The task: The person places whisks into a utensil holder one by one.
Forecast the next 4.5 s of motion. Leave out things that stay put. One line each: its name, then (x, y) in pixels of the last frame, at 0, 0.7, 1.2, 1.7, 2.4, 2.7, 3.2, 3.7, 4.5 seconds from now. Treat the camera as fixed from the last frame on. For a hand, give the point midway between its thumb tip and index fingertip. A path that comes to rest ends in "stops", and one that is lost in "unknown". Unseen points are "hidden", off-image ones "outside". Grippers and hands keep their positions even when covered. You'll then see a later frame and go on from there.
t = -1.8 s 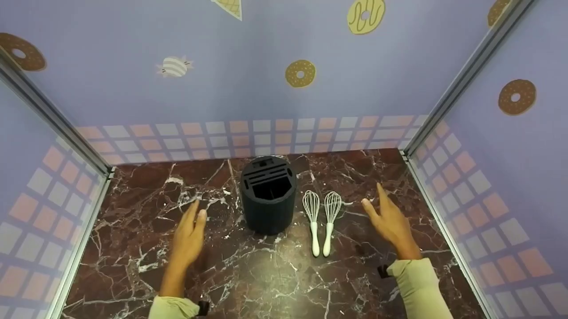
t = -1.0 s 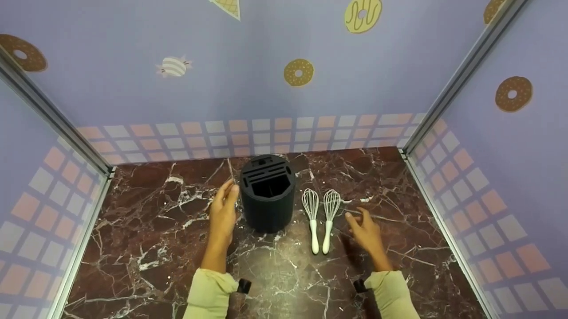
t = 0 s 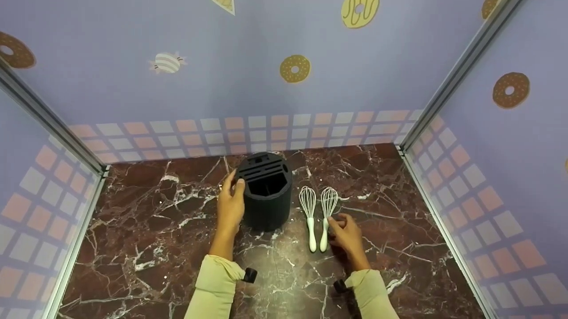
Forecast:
white whisk: (327, 219) (326, 219) (327, 219) (331, 220) (328, 220) (327, 216) (323, 207) (318, 200) (314, 183)
right hand: (330, 212) (321, 218) (321, 221) (324, 222) (321, 221) (320, 217) (317, 209) (312, 203) (306, 187)

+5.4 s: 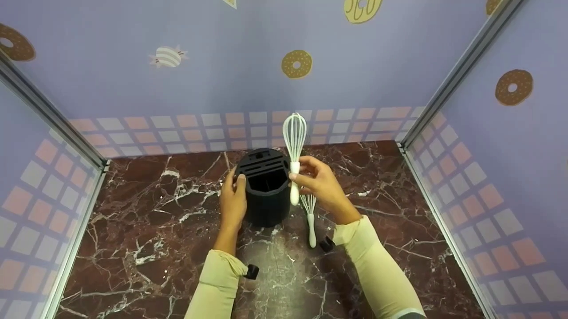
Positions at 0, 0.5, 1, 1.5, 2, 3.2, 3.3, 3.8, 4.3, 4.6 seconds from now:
white whisk: (295, 160) (285, 153) (281, 149) (275, 152) (268, 156) (266, 167) (266, 168) (264, 170) stops
right hand: (288, 167) (278, 159) (273, 155) (266, 157) (260, 159) (260, 162) stops

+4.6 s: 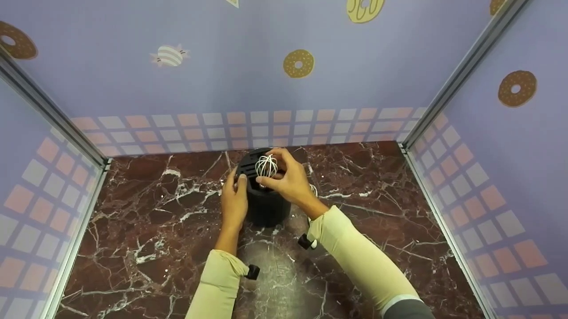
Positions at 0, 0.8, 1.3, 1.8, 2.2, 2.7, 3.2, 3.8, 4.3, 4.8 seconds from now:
right hand: (259, 164) (257, 172) (257, 171) (271, 162) (299, 154) (318, 161) (322, 175) (318, 189) (313, 199) (309, 206)

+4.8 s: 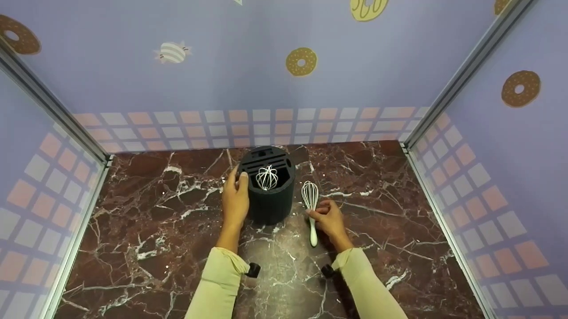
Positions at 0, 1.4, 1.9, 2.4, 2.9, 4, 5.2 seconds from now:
white whisk: (312, 214) (310, 214) (311, 215) (309, 214) (310, 213) (313, 199) (307, 177)
right hand: (310, 205) (304, 211) (302, 207) (303, 201) (304, 197) (308, 182) (304, 160)

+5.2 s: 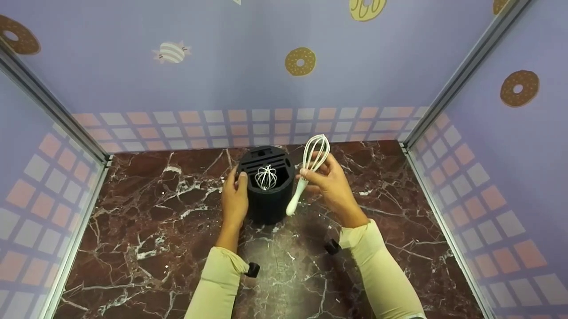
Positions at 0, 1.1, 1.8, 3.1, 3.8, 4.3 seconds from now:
white whisk: (305, 176) (306, 153) (291, 168) (282, 172) (276, 175) (276, 176)
right hand: (303, 159) (307, 137) (290, 154) (283, 165) (282, 168) (283, 170)

